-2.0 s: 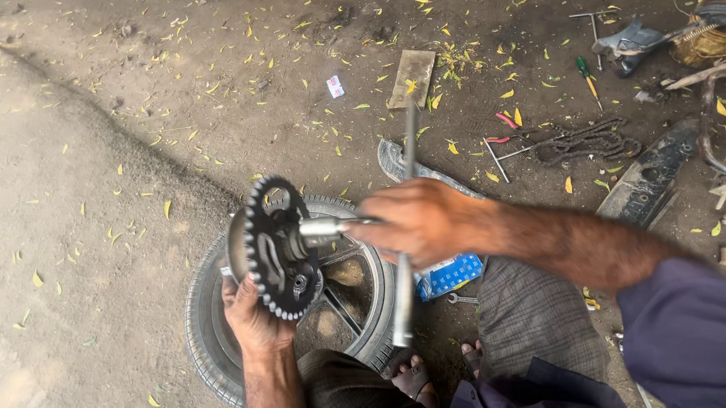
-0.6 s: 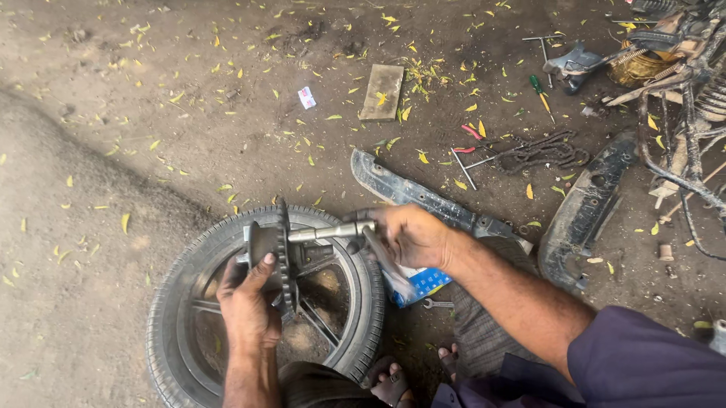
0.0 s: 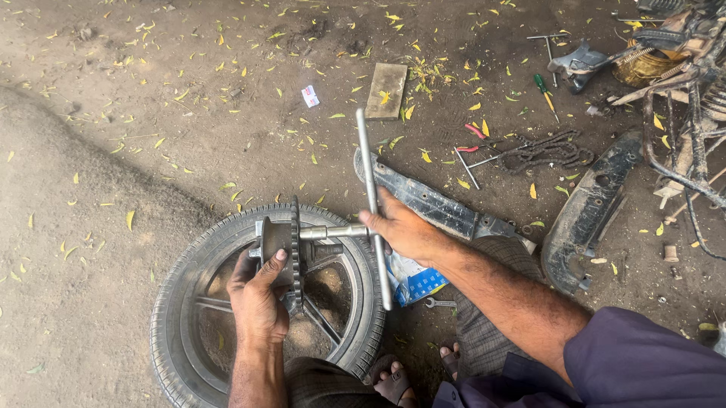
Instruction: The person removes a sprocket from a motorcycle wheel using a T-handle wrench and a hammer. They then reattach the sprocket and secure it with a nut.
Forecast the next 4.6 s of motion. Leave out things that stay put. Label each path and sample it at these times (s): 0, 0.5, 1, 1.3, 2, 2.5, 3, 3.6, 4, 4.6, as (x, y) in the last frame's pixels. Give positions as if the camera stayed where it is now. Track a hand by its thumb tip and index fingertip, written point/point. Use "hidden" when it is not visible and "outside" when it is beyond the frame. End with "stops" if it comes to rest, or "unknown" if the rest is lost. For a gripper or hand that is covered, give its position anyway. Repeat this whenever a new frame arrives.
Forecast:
toothed sprocket with metal hub: (287, 254) (282, 255) (278, 261) (276, 260) (267, 264) (265, 261) (265, 265) (266, 261) (271, 263) (281, 259)
large silver T-handle socket wrench: (373, 229) (374, 222) (371, 227) (372, 222) (343, 232) (343, 233) (344, 231) (350, 226) (346, 233) (357, 234)
left hand: (284, 253)/(273, 242) (277, 256)/(266, 244) (277, 256)/(269, 245) (277, 255)/(270, 244) (258, 269)/(239, 255) (254, 264)/(237, 255) (256, 266)/(243, 255) (257, 259)/(247, 249) (264, 262)/(252, 249) (270, 262)/(256, 249)
right hand: (366, 219)/(368, 190) (359, 243)/(347, 205) (365, 213)/(362, 192) (382, 242)/(357, 204) (368, 228)/(334, 218) (338, 221)/(327, 207) (343, 229)/(344, 244) (348, 237)/(351, 242) (347, 221)/(335, 233) (349, 218)/(345, 243)

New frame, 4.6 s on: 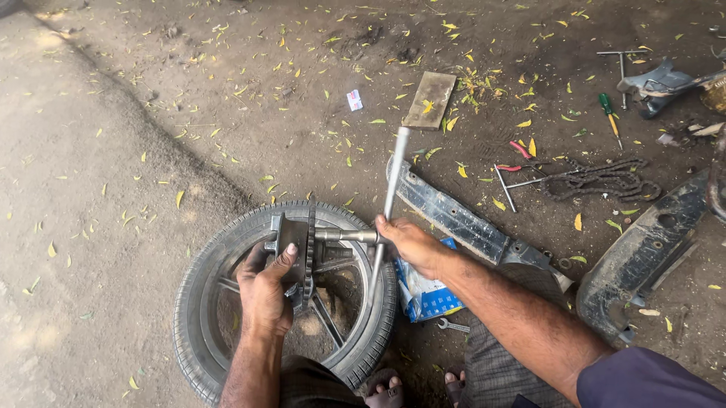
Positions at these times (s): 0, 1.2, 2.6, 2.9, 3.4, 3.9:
toothed sprocket with metal hub: (301, 252) (292, 241) (304, 277) (311, 287) stops
large silver T-handle socket wrench: (382, 236) (406, 212) (393, 254) (322, 235) (327, 255) (341, 253)
left hand: (292, 249)/(281, 233) (271, 229)/(284, 230) (299, 306)/(310, 315) (287, 302)/(292, 313) (296, 302)/(293, 309) (385, 259)/(402, 257)
right hand: (377, 219)/(368, 242) (397, 210)/(387, 213) (381, 255)/(382, 259) (317, 246)/(318, 240) (321, 268)/(325, 258) (311, 258)/(326, 255)

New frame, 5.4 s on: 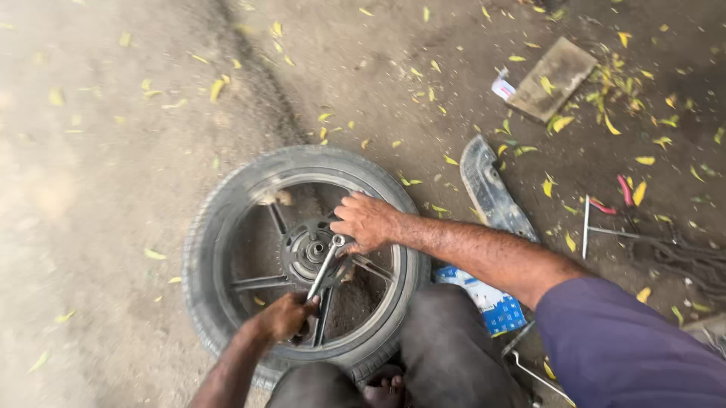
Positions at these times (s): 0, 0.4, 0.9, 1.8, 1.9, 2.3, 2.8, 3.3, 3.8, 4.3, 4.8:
large silver T-handle socket wrench: (338, 241) (334, 245) (341, 235) (365, 221) (370, 239) (349, 211) (287, 231) (297, 233) (303, 235) (318, 242) (308, 222)
left hand: (318, 295)/(321, 311) (319, 302)/(316, 307) (293, 306)/(309, 312) (321, 192)/(303, 189) (345, 182)/(336, 174) (269, 190)/(272, 180) (283, 297)/(293, 280) (284, 309)/(298, 307) (250, 268)/(245, 262) (270, 210)/(252, 219) (237, 225)/(242, 218)
right hand: (341, 253)/(344, 228) (339, 264)/(344, 234) (342, 254)/(351, 224) (349, 235)/(355, 216) (346, 239)/(359, 222) (337, 225)/(340, 209) (308, 231)/(292, 244) (310, 247)/(291, 233) (296, 250)/(299, 232) (309, 252)/(307, 245) (312, 235)/(304, 230)

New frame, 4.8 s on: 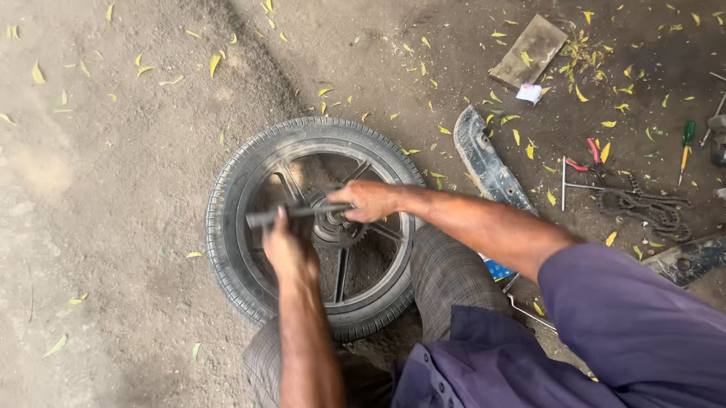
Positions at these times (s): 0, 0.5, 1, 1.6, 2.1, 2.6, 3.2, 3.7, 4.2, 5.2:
large silver T-handle socket wrench: (344, 205) (342, 239) (334, 243) (373, 231) (355, 220) (332, 213) (324, 220) (322, 211) (348, 195) (343, 197)
left hand: (278, 212)/(279, 205) (297, 281)/(301, 269) (276, 292)/(286, 276) (380, 172)/(371, 166) (301, 176)/(301, 175) (311, 286)/(313, 267) (303, 296)/(315, 283) (268, 265)/(269, 256) (367, 218)/(380, 209) (364, 258)/(370, 257)
right hand: (344, 217)/(335, 214) (343, 236)/(335, 238) (339, 253)/(325, 248) (362, 248)/(371, 223) (361, 231)/(356, 217) (344, 218)/(330, 221) (329, 215)/(325, 223) (330, 216)/(312, 206) (335, 199)/(345, 184) (333, 203)/(341, 199)

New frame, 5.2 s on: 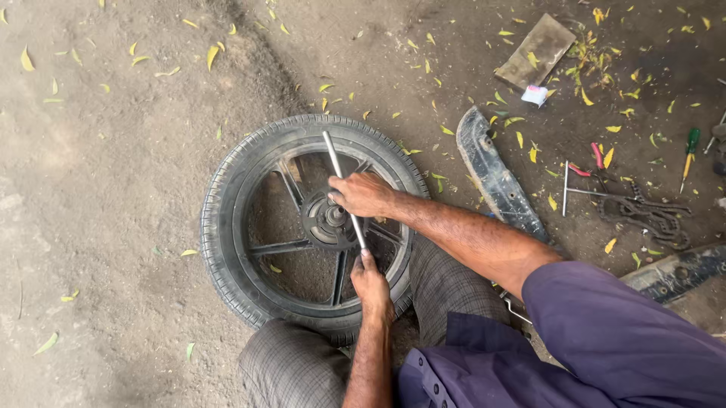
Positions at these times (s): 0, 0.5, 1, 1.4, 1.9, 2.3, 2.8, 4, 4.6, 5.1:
large silver T-handle socket wrench: (344, 190) (346, 196) (352, 194) (344, 194) (357, 187) (348, 197) (345, 197) (352, 203) (348, 181) (341, 231)
left hand: (363, 252)/(369, 251) (348, 251)/(355, 255) (326, 260)/(321, 261) (370, 212)/(384, 197) (357, 215)/(383, 226) (348, 220)/(372, 239) (319, 212)/(315, 230) (299, 178)/(307, 187) (301, 159)/(297, 164) (345, 291)/(355, 286)
right hand: (334, 196)/(342, 192) (352, 218)/(330, 191) (340, 201)/(351, 192) (328, 203)/(342, 196) (342, 191)/(340, 155) (362, 194)/(344, 184) (359, 193)/(351, 188) (384, 214)/(388, 213) (343, 193)/(342, 180) (347, 237)/(339, 238)

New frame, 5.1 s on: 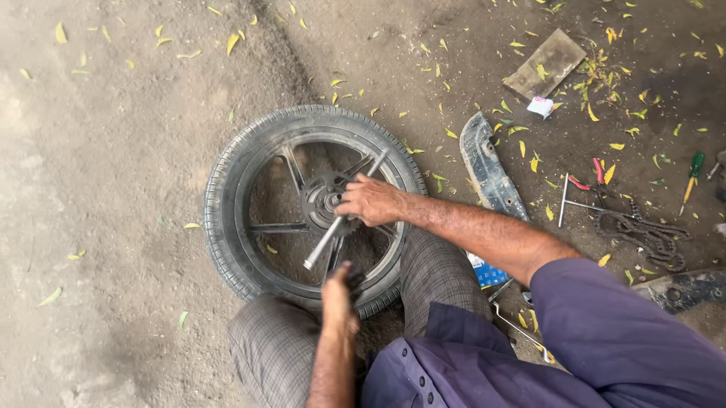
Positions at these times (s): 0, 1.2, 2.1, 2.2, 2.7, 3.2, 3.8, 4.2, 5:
large silver T-handle socket wrench: (346, 211) (375, 239) (334, 196) (330, 198) (329, 202) (334, 199) (335, 178) (338, 179) (375, 201)
left hand: (344, 264)/(354, 263) (342, 191)/(348, 198) (299, 228)/(311, 219) (300, 232)/(312, 221) (283, 224)/(302, 210) (269, 208)/(287, 210) (290, 150)/(298, 154) (274, 158)/(288, 159) (373, 278)/(372, 276)
right hand: (351, 217)/(343, 218) (371, 256)/(377, 255) (341, 205)/(322, 203) (342, 203)/(323, 207) (337, 203)/(323, 199) (351, 203)/(368, 198) (350, 197)/(363, 198) (328, 188)/(327, 177) (379, 205)/(375, 207)

